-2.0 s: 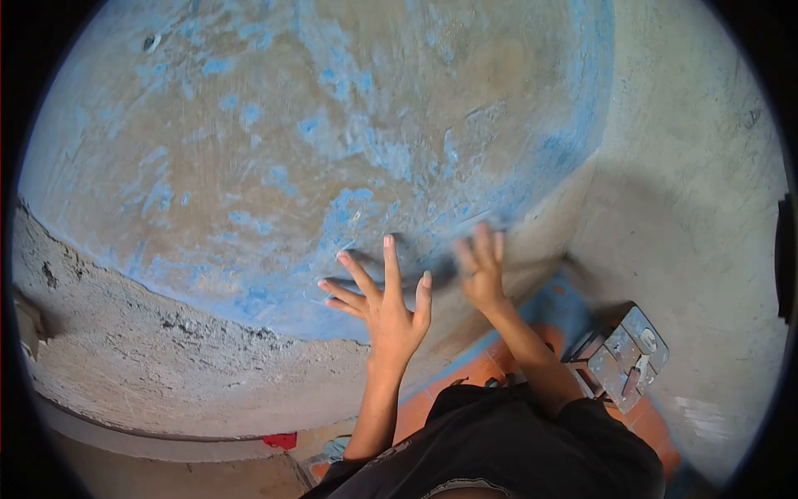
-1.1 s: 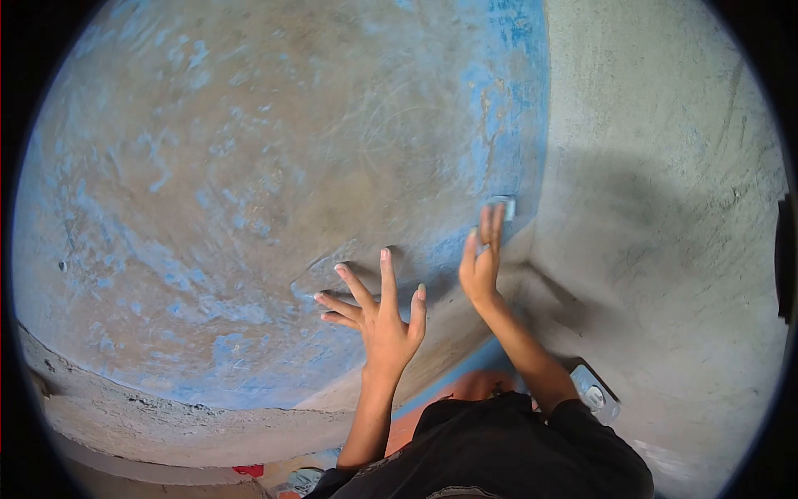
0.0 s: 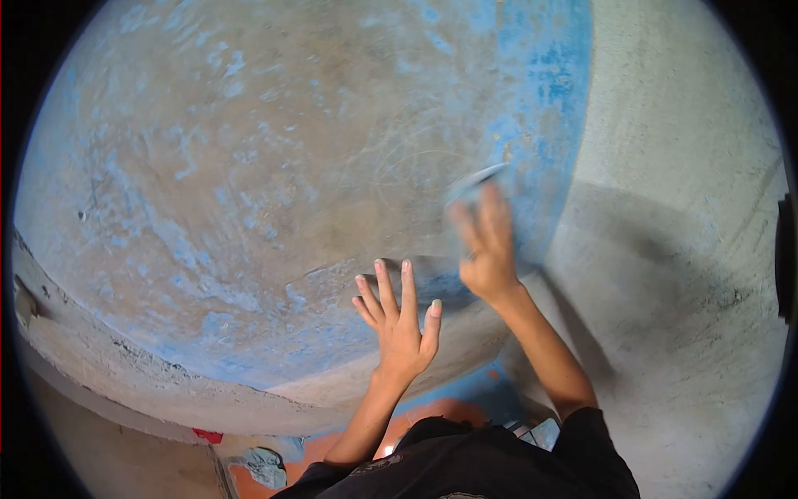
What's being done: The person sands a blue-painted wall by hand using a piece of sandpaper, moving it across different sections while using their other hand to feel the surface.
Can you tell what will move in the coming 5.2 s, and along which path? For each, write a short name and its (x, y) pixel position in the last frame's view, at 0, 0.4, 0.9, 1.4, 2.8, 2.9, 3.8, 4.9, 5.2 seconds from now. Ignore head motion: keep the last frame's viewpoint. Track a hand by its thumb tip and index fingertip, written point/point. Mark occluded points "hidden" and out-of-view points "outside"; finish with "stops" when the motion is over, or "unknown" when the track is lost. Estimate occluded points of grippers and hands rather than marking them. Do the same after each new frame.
folded light blue sandpaper: (480, 202) (440, 207) (246, 280) (154, 274) (222, 328) (213, 320) (292, 362) (354, 332) (353, 326)
left hand: (435, 306)/(404, 265) (377, 314)/(342, 280) (274, 339)/(239, 312) (226, 371)/(197, 351) (242, 379)/(211, 357) (241, 377)/(210, 356) (245, 380)/(223, 358) (270, 367)/(240, 343) (292, 359)/(265, 331)
right hand: (462, 230)/(454, 196) (435, 238)/(410, 207) (274, 300)/(225, 291) (179, 300)/(137, 283) (223, 361)/(208, 322) (215, 354)/(197, 314) (279, 376)/(282, 352) (334, 345)/(345, 320) (350, 339)/(357, 314)

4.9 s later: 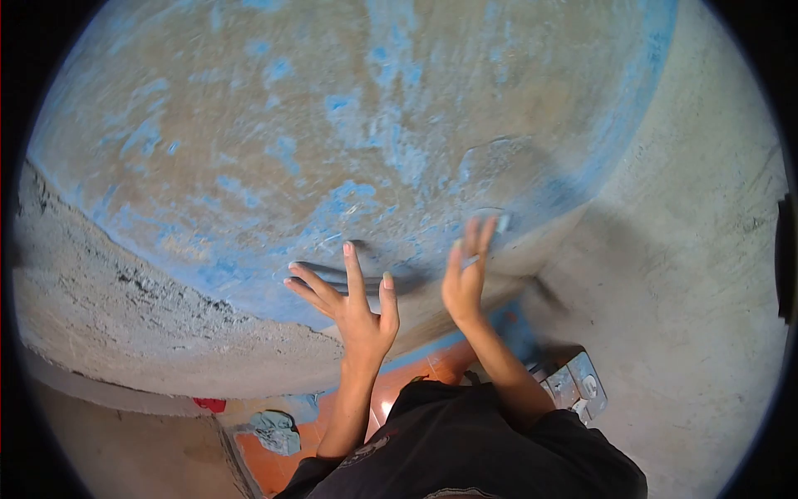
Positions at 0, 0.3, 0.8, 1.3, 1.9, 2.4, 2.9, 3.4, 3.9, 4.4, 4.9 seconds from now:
folded light blue sandpaper: (484, 231) (479, 225) (539, 199) (606, 146) (595, 144) (592, 135) (592, 121) (573, 112) (402, 179) (355, 190) (361, 279)
left hand: (385, 279)/(351, 245) (416, 265)/(390, 227) (470, 243)/(453, 202) (532, 205)/(519, 163) (536, 193)/(526, 154) (538, 195)/(529, 159) (518, 201)/(499, 163) (429, 234)/(403, 201) (307, 293)/(271, 266) (307, 302)/(280, 273) (304, 305)/(275, 275)
right hand: (455, 248)/(472, 218) (472, 242)/(488, 209) (513, 222)/(522, 193) (583, 167)/(598, 132) (589, 166)/(593, 126) (588, 164)/(585, 124) (577, 151)/(579, 104) (525, 159)/(535, 107) (391, 219)/(366, 170) (340, 239)/(319, 179) (334, 308)/(341, 270)

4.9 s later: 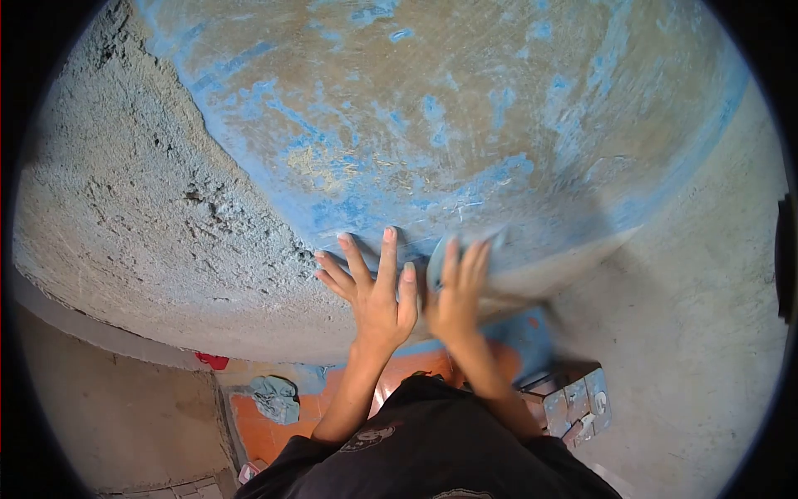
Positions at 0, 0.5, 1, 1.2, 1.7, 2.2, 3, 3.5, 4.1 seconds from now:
folded light blue sandpaper: (464, 254) (463, 277) (525, 260) (503, 270) (504, 268) (578, 240) (655, 206) (687, 180) (657, 198)
left hand: (408, 271)/(386, 232) (425, 273)/(400, 231) (456, 276)/(434, 227) (462, 271)/(441, 223) (474, 266)/(455, 218) (496, 262)/(484, 215) (616, 227)/(614, 187) (635, 216)/(634, 181) (629, 212)/(630, 182)
right hand: (425, 280)/(449, 241) (432, 292)/(462, 262) (491, 261)/(529, 244) (473, 268)/(504, 255) (476, 271)/(513, 256) (556, 240)/(578, 228) (639, 207)/(653, 197) (670, 181)/(687, 169) (638, 204)/(656, 181)

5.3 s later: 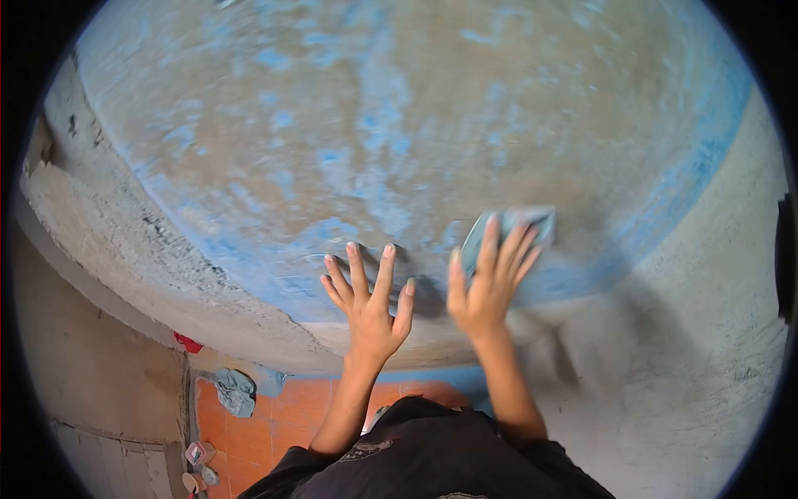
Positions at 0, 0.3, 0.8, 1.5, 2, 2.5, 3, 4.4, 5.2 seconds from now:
folded light blue sandpaper: (506, 237) (428, 184) (348, 220) (331, 283) (393, 273) (434, 287) (405, 309) (412, 314) (519, 294)
left hand: (406, 287)/(388, 248) (329, 294)/(305, 258) (287, 304)/(267, 271) (285, 305)/(267, 271) (287, 308)/(269, 273) (307, 312)/(289, 274) (322, 311)/(306, 272) (365, 310)/(362, 274) (506, 295)/(507, 254)
right hand: (453, 261)/(490, 218) (366, 232)/(401, 171) (313, 258)/(323, 211) (311, 301)/(321, 262) (353, 279)/(397, 256) (387, 292)/(433, 276) (371, 308)/(411, 295) (379, 320)/(415, 312) (482, 298)/(519, 289)

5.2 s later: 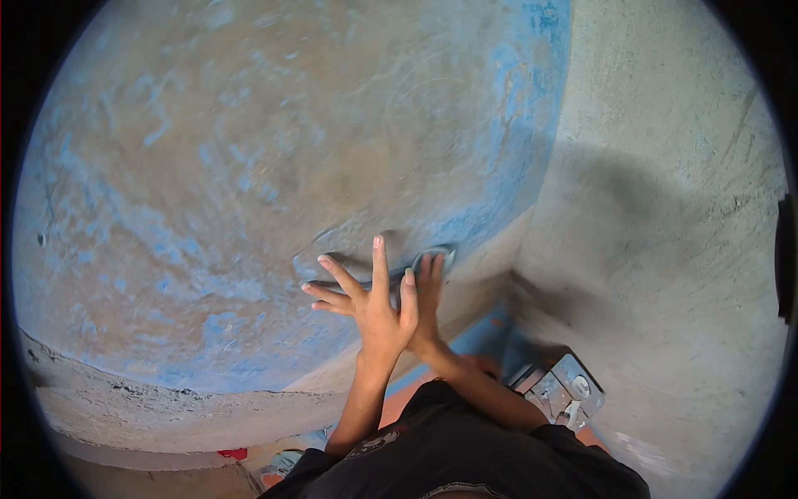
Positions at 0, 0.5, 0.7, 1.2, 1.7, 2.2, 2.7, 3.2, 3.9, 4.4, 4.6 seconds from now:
folded light blue sandpaper: (431, 263) (503, 192) (494, 204) (488, 199) (481, 119) (287, 242) (146, 311) (141, 339) (314, 347) (351, 340) (355, 334)
left hand: (405, 280)/(376, 245) (451, 246)/(427, 212) (455, 238)/(432, 206) (443, 233)/(428, 208) (377, 257)/(347, 230) (267, 326)/(230, 309) (235, 386)/(210, 367) unknown
right hand: (398, 288)/(429, 258) (464, 214)/(497, 178) (459, 229)/(488, 190) (458, 225)/(478, 179) (440, 181)/(445, 117) (312, 267)/(261, 254) (175, 350)/(131, 321) (172, 363)/(127, 342) (290, 365)/(315, 333) (318, 356)/(338, 329) (313, 356)/(334, 326)

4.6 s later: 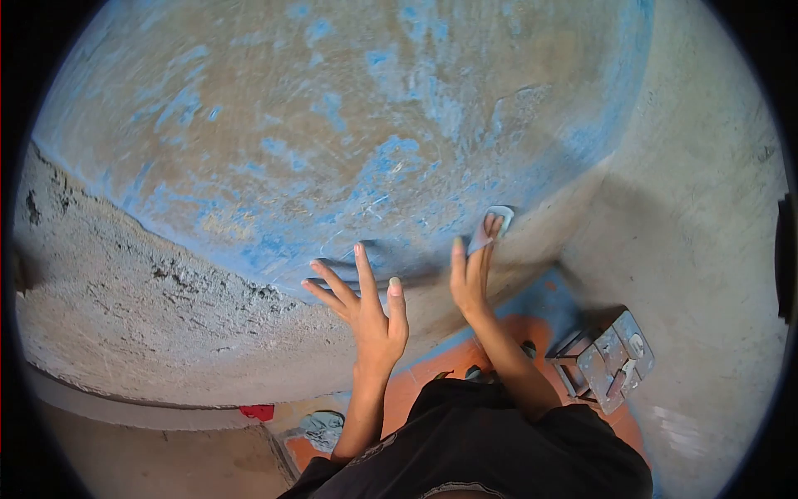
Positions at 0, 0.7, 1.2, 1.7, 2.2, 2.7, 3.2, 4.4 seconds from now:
folded light blue sandpaper: (493, 227) (548, 189) (609, 109) (640, 68) (638, 43) (609, 8) outside (543, 178)
left hand: (393, 285)/(359, 249) (447, 238)/(417, 200) (529, 171)/(505, 134) (570, 130)/(549, 98) (568, 131)/(547, 100) (527, 127)/(503, 87) (400, 201)/(357, 167) (496, 239)/(478, 203)
right hand: (439, 254)/(468, 219) (497, 210)/(532, 180) (567, 131)/(585, 101) (613, 80)/(631, 58) (604, 69)/(619, 34) (582, 33)/outside (476, 21)/outside (541, 212)/(526, 184)

